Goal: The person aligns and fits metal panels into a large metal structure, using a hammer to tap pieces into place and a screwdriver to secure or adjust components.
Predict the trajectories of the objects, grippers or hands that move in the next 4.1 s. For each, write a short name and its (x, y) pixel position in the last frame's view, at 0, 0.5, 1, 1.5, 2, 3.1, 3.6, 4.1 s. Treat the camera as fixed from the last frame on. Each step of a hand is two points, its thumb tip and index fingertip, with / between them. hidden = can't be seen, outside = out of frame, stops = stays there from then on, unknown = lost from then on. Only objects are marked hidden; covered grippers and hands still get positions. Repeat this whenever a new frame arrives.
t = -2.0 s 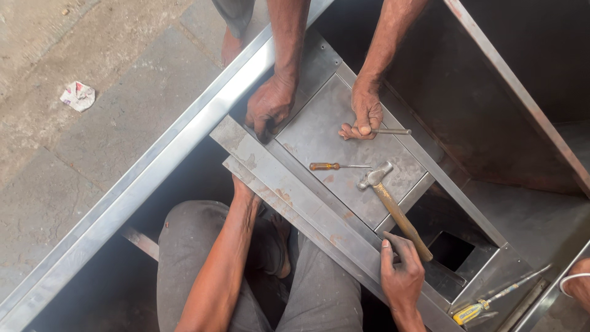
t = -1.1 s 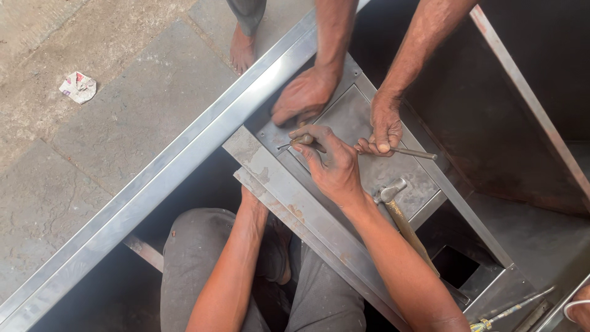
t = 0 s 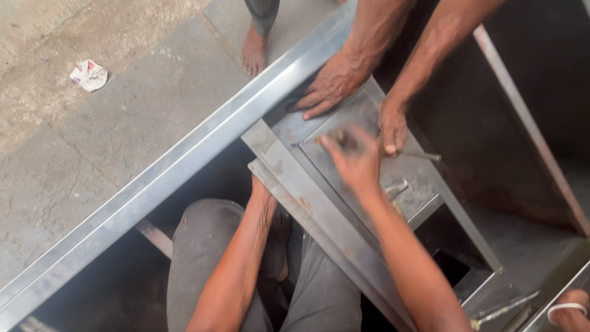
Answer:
small amber-handled screwdriver: (324, 139) (322, 154) (319, 159) (365, 131) (344, 169) (344, 178) (344, 177) (344, 194)
right hand: (321, 137)/(325, 134) (323, 158)/(326, 151) (318, 161)/(322, 156) (376, 128)/(379, 125) (353, 163)/(357, 165) (338, 178)/(349, 179) (338, 177)/(350, 180) (388, 225)/(402, 210)

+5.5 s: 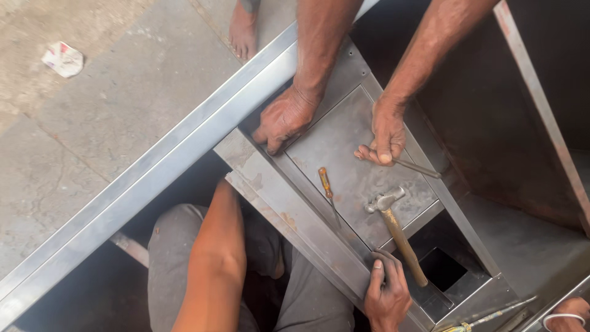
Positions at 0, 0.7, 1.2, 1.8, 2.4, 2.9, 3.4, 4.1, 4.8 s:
small amber-handled screwdriver: (330, 196) (330, 196) (318, 198) (306, 213) stops
ball-peen hammer with wooden handle: (399, 237) (399, 237) (399, 237) (388, 238) (312, 195) (308, 193) (316, 195) (501, 221) (318, 197)
left hand: (239, 136)/(246, 133) (254, 146)/(264, 145) (260, 148)/(270, 147) (259, 142)/(270, 143) (261, 143)/(274, 144) (258, 141)/(273, 142) (255, 140)/(271, 139) stops
right hand: (378, 263)/(374, 255) (372, 266)/(368, 261) (311, 205)/(323, 185) (385, 247)/(399, 239) (308, 205)/(318, 192) (307, 212)/(317, 204) (316, 207)/(327, 197) (343, 210)/(359, 198) (314, 202)/(329, 190)

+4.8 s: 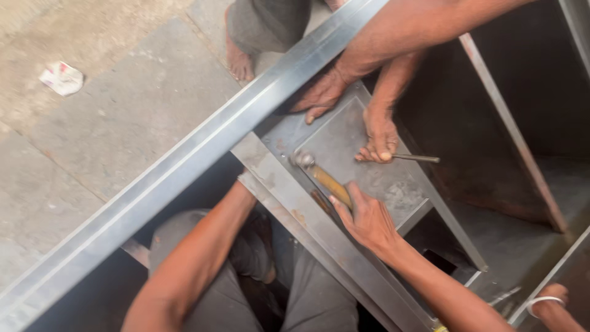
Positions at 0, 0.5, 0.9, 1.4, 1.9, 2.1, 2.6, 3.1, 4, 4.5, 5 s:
small amber-handled screwdriver: (324, 206) (324, 206) (324, 206) (324, 206) (324, 206) (336, 201) (364, 207) (290, 111) (276, 117) (284, 125) (285, 126)
ball-peen hammer with wooden handle: (337, 190) (318, 164) (324, 157) (316, 158) (348, 177) (339, 182) (388, 187) (420, 199) (381, 181) outside (424, 202)
dark rectangular metal block: hidden hidden hidden hidden hidden (241, 231) outside hidden hidden hidden hidden
left hand: (271, 138)/(285, 139) (278, 142)/(284, 143) (270, 133)/(277, 134) (266, 131)/(275, 133) (241, 136)/(251, 137) (228, 219)/(234, 203) outside (311, 129)/(302, 109) (291, 128)/(297, 98) (285, 137)/(291, 114) (284, 140)/(294, 112)
right hand: (335, 194)/(348, 183) (321, 173)/(335, 165) (324, 173)/(338, 166) (320, 174)/(334, 163) (341, 195)/(354, 183) (332, 195)/(345, 183) (362, 211)/(370, 197) (388, 219)/(401, 201) (366, 208)/(391, 164) (434, 197)/(450, 200) (385, 195)/(408, 191)

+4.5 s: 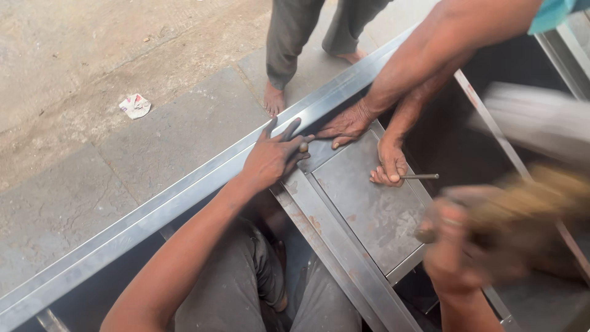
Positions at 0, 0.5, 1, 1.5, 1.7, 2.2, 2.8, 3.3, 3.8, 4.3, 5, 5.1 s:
small amber-handled screwdriver: (303, 148) (304, 149) (298, 144) (289, 140) (286, 140) (295, 141) (258, 109) (363, 177) (336, 208) stops
ball-peen hammer with wooden handle: (516, 198) (396, 183) (362, 179) (294, 274) (288, 242) (291, 236) (292, 236) (292, 244) (276, 272) (359, 309) (348, 173) (335, 166)
dark rectangular metal block: hidden hidden hidden hidden hidden hidden hidden hidden outside (224, 300) hidden hidden
left hand: (302, 155)/(309, 137) (302, 158)/(312, 136) (299, 158)/(307, 132) (300, 144)/(301, 140) (301, 141)/(300, 137) (303, 141)/(303, 141) (269, 105)/(260, 109) (371, 183)/(374, 173) outside/(233, 316) (217, 280)/(235, 273) (288, 153)/(298, 157) (289, 153)/(299, 157)
right hand: (413, 195)/(420, 190) (372, 189)/(388, 183) (363, 208)/(370, 169) (291, 280)/(290, 266) (298, 204)/(291, 208) (320, 198)/(314, 196) (307, 197)/(305, 193) (304, 202)/(304, 196) (264, 263)/(267, 239) outside/(351, 273) (347, 195)/(356, 162) (337, 189)/(339, 155)

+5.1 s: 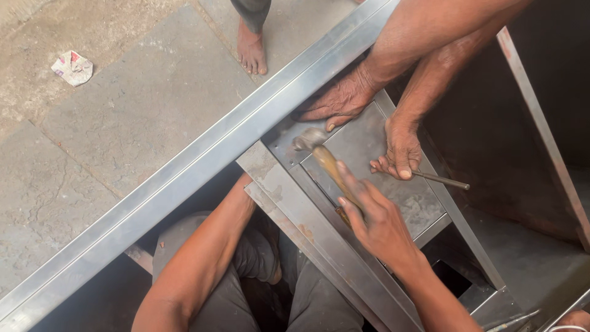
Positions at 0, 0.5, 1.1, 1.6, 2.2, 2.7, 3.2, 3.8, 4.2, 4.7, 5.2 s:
small amber-handled screwdriver: (336, 207) (336, 207) (336, 207) (336, 207) (326, 160) (307, 154) (301, 169) (329, 180) (344, 186) stops
ball-peen hammer with wooden handle: (337, 175) (321, 174) (377, 228) (397, 223) stops
left hand: (273, 132)/(285, 134) (276, 134)/(288, 136) (264, 140)/(274, 141) (254, 151)/(263, 149) (251, 152)/(259, 150) (255, 152)/(262, 150) (262, 148)/(270, 147) unknown
right hand: (341, 203)/(344, 163) (329, 190)/(316, 163) (385, 246)/(385, 226) (352, 235)/(356, 217) (340, 167)/(339, 154) (286, 163)/(291, 154) (296, 172)/(301, 159) (303, 161)/(304, 146) (279, 155)/(277, 142) (276, 152)/(277, 144) (295, 139)/(295, 126)

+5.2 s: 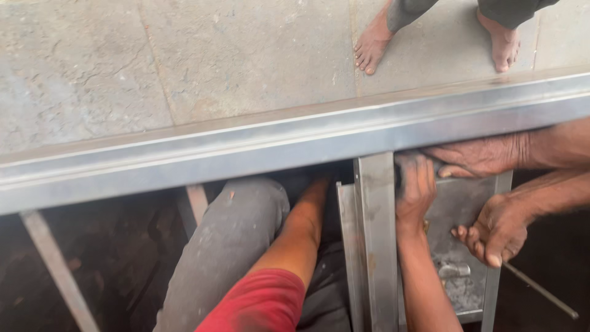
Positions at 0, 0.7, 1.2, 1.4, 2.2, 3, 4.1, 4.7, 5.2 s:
ball-peen hammer with wooden handle: (453, 274) (453, 274) (453, 274) (453, 274) (436, 296) (447, 266) (480, 299) (460, 251) (427, 234)
left hand: (324, 141)/(333, 141) (322, 124)/(328, 127) (350, 144)/(359, 148) (351, 142)/(359, 146) (356, 146)/(364, 153) (362, 150)/(370, 155) (361, 155)/(368, 161) (358, 152)/(364, 158) (358, 148)/(363, 153)
right hand: (392, 173)/(399, 161) (393, 157)/(400, 147) (374, 174)/(382, 170) (375, 174)/(384, 171) (432, 306)/(441, 289) (434, 266)/(445, 260) (411, 260)/(433, 248) (446, 270)/(467, 267) (416, 245)/(432, 239)

